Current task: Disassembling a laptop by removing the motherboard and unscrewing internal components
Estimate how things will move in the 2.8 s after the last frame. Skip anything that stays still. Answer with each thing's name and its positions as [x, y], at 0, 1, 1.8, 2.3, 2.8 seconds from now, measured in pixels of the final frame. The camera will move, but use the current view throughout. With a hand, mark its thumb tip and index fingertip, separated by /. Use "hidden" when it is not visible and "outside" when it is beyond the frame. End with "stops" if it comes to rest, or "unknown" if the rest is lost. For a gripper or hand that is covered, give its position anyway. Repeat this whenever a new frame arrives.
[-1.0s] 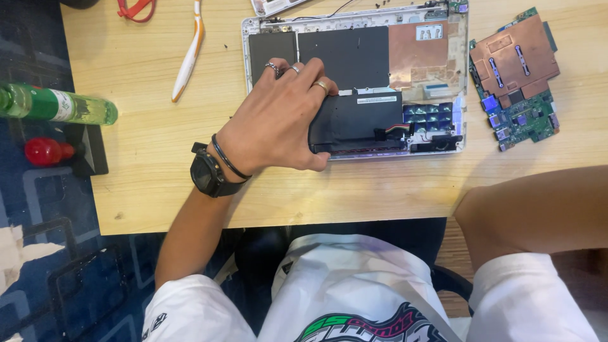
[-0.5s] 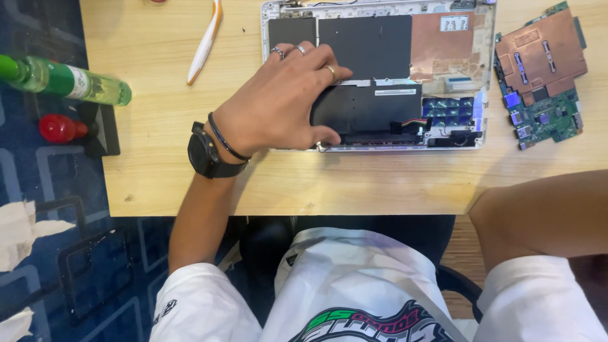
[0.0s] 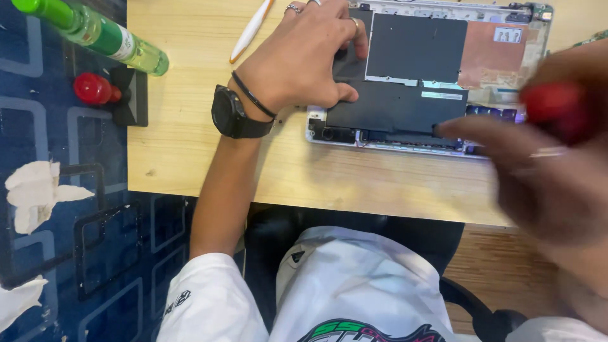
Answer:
red and black screwdriver: hidden [391, 128] [454, 53] hidden hidden
left hand: [356, 101]/[359, 58] [353, 93]/[336, 92] [353, 110]/[376, 102] [337, 112]/[338, 107] [363, 121]/[362, 116]

